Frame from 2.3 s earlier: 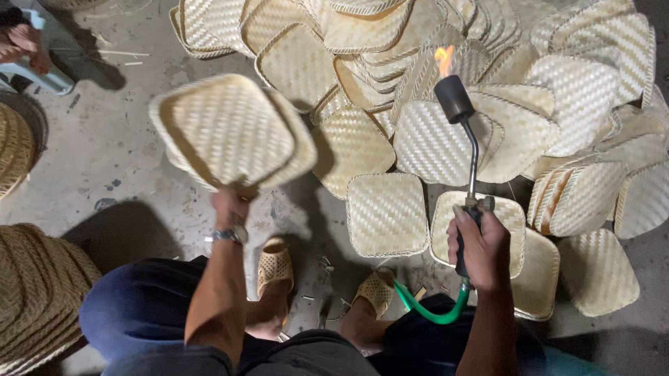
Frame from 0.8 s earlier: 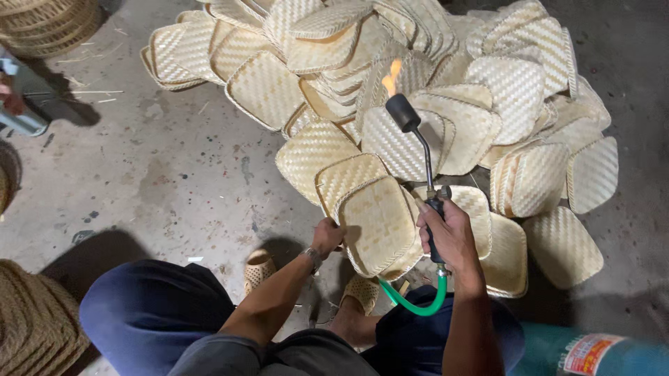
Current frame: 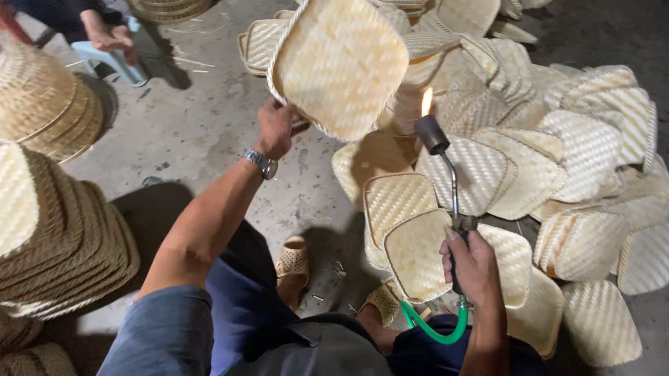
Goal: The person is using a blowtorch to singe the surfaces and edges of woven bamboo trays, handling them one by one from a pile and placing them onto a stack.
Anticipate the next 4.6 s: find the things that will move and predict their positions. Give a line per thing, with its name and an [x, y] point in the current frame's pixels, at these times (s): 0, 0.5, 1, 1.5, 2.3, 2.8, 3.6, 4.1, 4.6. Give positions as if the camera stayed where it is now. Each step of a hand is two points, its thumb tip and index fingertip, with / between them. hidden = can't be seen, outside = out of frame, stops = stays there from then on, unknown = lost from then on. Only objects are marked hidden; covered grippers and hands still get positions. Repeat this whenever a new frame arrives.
blowtorch with green hose: [456, 209] [398, 209] [417, 187] [441, 179] [445, 182] [446, 172] [418, 154] [413, 199] [407, 187]
square woven bamboo tray: [340, 65] [327, 54] [324, 58] [332, 63] [330, 79] [335, 98] [341, 105] [332, 95] [341, 104]
left hand: [296, 108]/[295, 102] [281, 93]/[278, 87] [281, 97]/[279, 89] [282, 98]/[282, 93] [278, 101]/[282, 95] [282, 108]/[285, 103] [291, 114]/[293, 112] [281, 107]/[285, 103] [289, 111]/[293, 108]
right hand: [450, 230]/[446, 246] [394, 227]/[397, 238] [409, 204]/[413, 217] [433, 190]/[437, 207] [441, 193]/[443, 212] [439, 180]/[443, 202] [404, 166]/[412, 185] [413, 218]/[418, 234] [403, 201]/[410, 221]

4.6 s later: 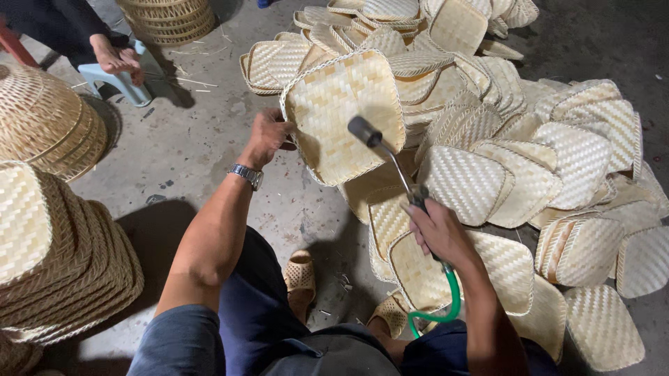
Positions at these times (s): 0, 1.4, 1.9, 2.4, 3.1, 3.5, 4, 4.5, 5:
blowtorch with green hose: [412, 193] [411, 132] [393, 127] [495, 117] [437, 178] [395, 181] [398, 146] [427, 175] [431, 188]
square woven bamboo tray: [343, 117] [351, 172] [344, 174] [393, 151] [347, 83] [349, 74] [360, 90] [334, 65] [325, 62]
left hand: [294, 124]/[297, 122] [321, 145]/[321, 137] [352, 149]/[357, 134] [307, 137]/[318, 151] [285, 108]/[295, 104] [283, 107]/[292, 100] [291, 114]/[300, 106] [271, 101]/[280, 93] [260, 97]/[268, 88]
right hand: [409, 206]/[416, 225] [393, 164]/[414, 158] [389, 159]/[403, 148] [467, 140]/[483, 141] [440, 193]/[439, 206] [388, 192]/[395, 207] [392, 159]/[398, 179] [422, 193]/[425, 211] [424, 202]/[428, 218]

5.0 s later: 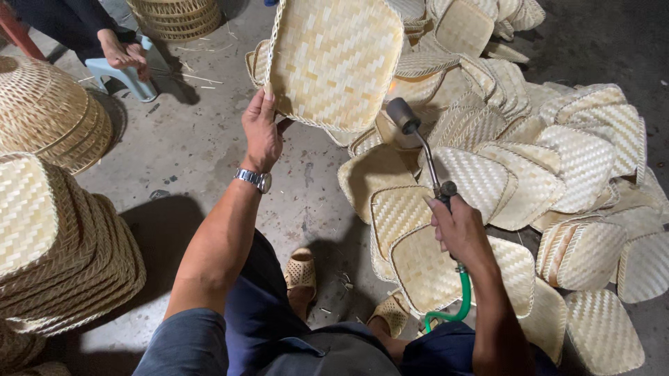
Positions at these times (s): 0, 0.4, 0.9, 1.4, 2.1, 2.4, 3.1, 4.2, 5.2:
blowtorch with green hose: [438, 188] [456, 176] [460, 177] [454, 176] [401, 173] [401, 202] [449, 157] [420, 173] [415, 195]
square woven bamboo tray: [334, 60] [338, 75] [339, 95] [339, 116] [361, 116] [349, 91] [341, 143] [371, 185] [316, 162]
left hand: [269, 93]/[277, 84] [270, 93]/[280, 87] [272, 93]/[281, 87] [281, 97]/[287, 91] [294, 101]/[301, 101] [282, 95]/[289, 96] [300, 102]/[305, 102] [363, 143]/[360, 151] [315, 134]/[314, 141]
right hand: [430, 202]/[434, 218] [449, 187]/[452, 205] [454, 190]/[460, 212] [449, 186]/[454, 208] [397, 182]/[409, 201] [403, 212]/[413, 229] [440, 173]/[448, 189] [398, 194]/[417, 188] [410, 204]/[415, 225]

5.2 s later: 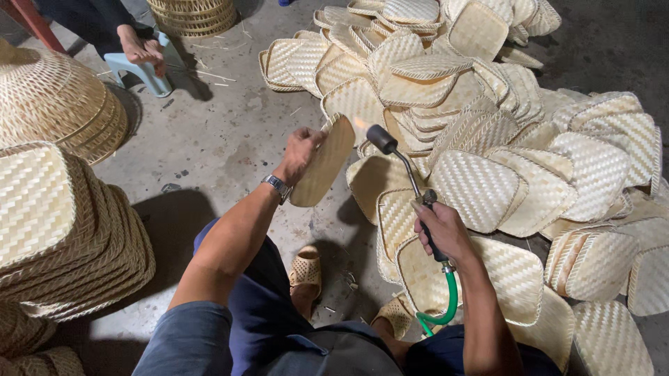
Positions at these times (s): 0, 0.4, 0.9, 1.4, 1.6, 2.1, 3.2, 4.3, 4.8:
blowtorch with green hose: [420, 196] [428, 196] [438, 189] [446, 189] [430, 190] [394, 200] [423, 201] [466, 208] [455, 207]
square woven bamboo tray: [322, 162] [331, 144] [335, 133] [335, 123] [335, 118] [333, 103] [296, 77] [318, 104] [325, 113]
left hand: [322, 134]/[321, 142] [317, 124]/[316, 130] [305, 114]/[304, 119] [287, 103]/[291, 108] [288, 101]/[293, 104] [282, 93]/[290, 92] [232, 88]/[246, 72] [249, 83]/[265, 73] [260, 86]/[275, 83]
right hand: [415, 205]/[419, 226] [423, 203]/[424, 222] [431, 196]/[430, 216] [441, 198]/[440, 218] [427, 204]/[427, 223] [396, 210]/[399, 231] [422, 214]/[426, 236] [468, 220]/[467, 241] [459, 219]/[460, 239]

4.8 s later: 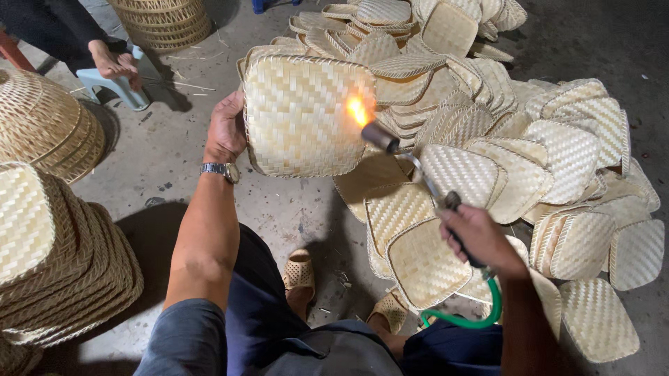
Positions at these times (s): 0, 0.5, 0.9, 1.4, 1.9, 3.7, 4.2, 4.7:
blowtorch with green hose: [440, 200] [431, 177] [395, 174] [398, 208] [434, 161] hidden hidden [466, 173]
square woven bamboo tray: [308, 115] [317, 118] [328, 115] [289, 90] [321, 111] outside outside outside
left hand: [242, 91]/[256, 87] [260, 95]/[269, 96] [280, 97]/[286, 101] [232, 94]/[244, 77] [266, 90]/[278, 89] [1, 254]/[5, 256] [6, 273]/outside [77, 224]/[51, 208]
right hand: [444, 211]/[446, 230] [433, 189]/[437, 211] [395, 185]/[402, 206] [400, 221]/[409, 241] [430, 172]/[435, 192] unknown

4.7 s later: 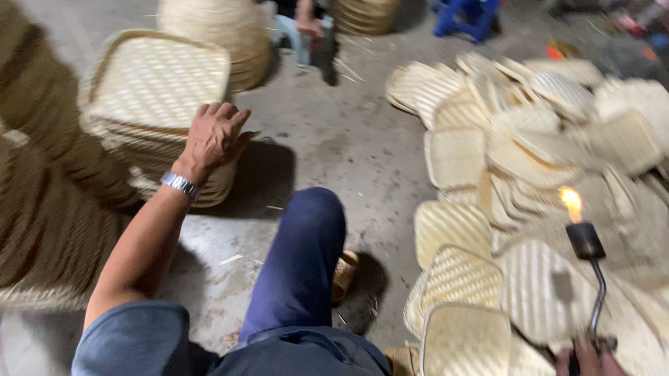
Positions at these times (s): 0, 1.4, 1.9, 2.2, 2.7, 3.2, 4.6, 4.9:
blowtorch with green hose: [596, 319] outside [555, 322] [519, 298] [538, 293] [565, 313] [593, 315] [587, 301]
square woven bamboo tray: [463, 282] [482, 303] [515, 145] [500, 119] [498, 124] [493, 136] [483, 185] [480, 197]
left hand: [253, 136]/[248, 114] [467, 271]/[458, 270] [464, 159]/[467, 159] [448, 141]/[452, 141] [446, 140]/[451, 140] [445, 134]/[448, 138] [454, 149]/[450, 155] [460, 154]/[461, 156]
right hand: [580, 333]/[569, 346] outside [545, 333]/[535, 350] [506, 308]/[500, 325] [521, 304]/[515, 320] [550, 320]/[546, 339] [579, 321]/[569, 345] [574, 307]/[565, 329]

